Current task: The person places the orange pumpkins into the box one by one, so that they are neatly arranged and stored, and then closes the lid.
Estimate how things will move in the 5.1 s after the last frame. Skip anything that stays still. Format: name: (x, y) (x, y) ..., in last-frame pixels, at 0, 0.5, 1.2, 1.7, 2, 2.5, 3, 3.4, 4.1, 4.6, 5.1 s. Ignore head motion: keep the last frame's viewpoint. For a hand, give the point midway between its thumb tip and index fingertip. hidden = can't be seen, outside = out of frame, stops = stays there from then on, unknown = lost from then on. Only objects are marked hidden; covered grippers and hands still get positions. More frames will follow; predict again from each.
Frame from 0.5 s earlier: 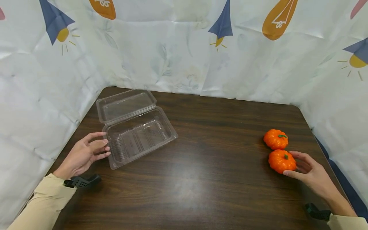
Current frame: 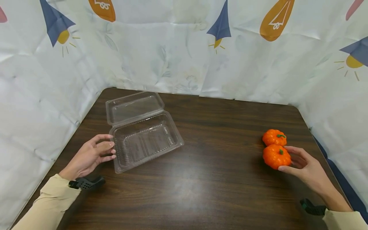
clear plastic clamshell box: (143, 134) (155, 136) (171, 138) (179, 138) (185, 138) (192, 137) (197, 136) (202, 135) (205, 135) stops
small orange pumpkin: (277, 157) (272, 152) (263, 144) (255, 141) (250, 139) (238, 136) (226, 135) (213, 136) (201, 139) (197, 141) (196, 143)
left hand: (104, 142) (116, 143) (134, 141) (143, 141) (149, 139) (157, 136) (164, 135) (168, 134) (172, 135) stops
right hand: (279, 157) (275, 153) (266, 147) (258, 143) (252, 141) (241, 137) (228, 136) (213, 137) (200, 140) (194, 142) (192, 143)

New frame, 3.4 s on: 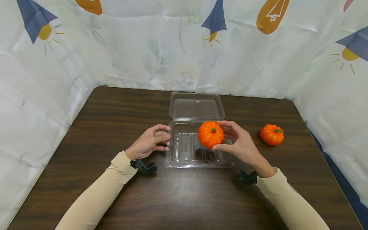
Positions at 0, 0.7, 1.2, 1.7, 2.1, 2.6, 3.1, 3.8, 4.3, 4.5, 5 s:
small orange pumpkin: (210, 135) (198, 138) (194, 141) (193, 142) (191, 144) stops
right hand: (211, 136) (197, 140) (191, 141) (189, 142) (187, 144) (188, 144) (198, 141) (221, 131) (241, 124) (250, 122) (270, 123)

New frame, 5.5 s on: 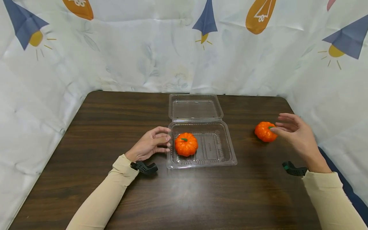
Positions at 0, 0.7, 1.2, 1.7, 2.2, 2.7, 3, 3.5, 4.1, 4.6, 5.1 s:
small orange pumpkin: (266, 132) (266, 132) (266, 132) (265, 131) (265, 131) (265, 130) (264, 129) (257, 126) (245, 125) (234, 126) (224, 130)
right hand: (273, 122) (275, 128) (272, 132) (269, 132) (269, 132) (270, 131) (267, 129) (261, 126) (248, 125) (237, 128) (226, 132)

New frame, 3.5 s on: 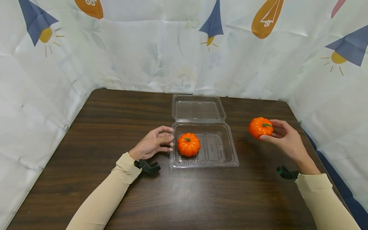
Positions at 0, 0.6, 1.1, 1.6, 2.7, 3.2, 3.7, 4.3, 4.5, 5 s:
small orange pumpkin: (260, 128) (249, 127) (238, 128) (228, 132) (214, 137) (212, 139) (211, 141) (211, 142) (212, 145) (212, 147)
right hand: (263, 129) (251, 127) (240, 129) (229, 133) (214, 139) (210, 140) (208, 142) (209, 141) (210, 140) (214, 140)

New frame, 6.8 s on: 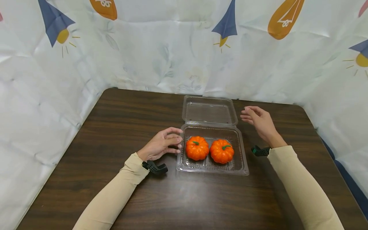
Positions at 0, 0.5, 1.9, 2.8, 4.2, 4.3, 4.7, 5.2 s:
right hand: (242, 108) (237, 109) (231, 106) (235, 98) (242, 98) (242, 99) (240, 105) (247, 120)

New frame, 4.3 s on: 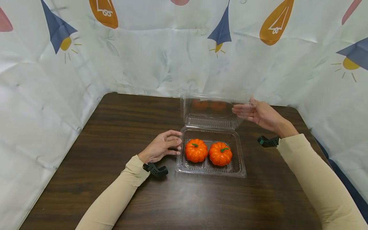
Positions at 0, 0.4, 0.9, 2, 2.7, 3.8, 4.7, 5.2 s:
clear plastic clamshell box: (212, 139) (212, 140) (212, 143) (211, 148) stops
left hand: (175, 139) (175, 139) (175, 139) (174, 138) (173, 136) (171, 165) (173, 171) (173, 172)
right hand: (237, 101) (235, 106) (242, 121) (235, 142) (233, 155) (231, 158) (240, 160) (234, 174)

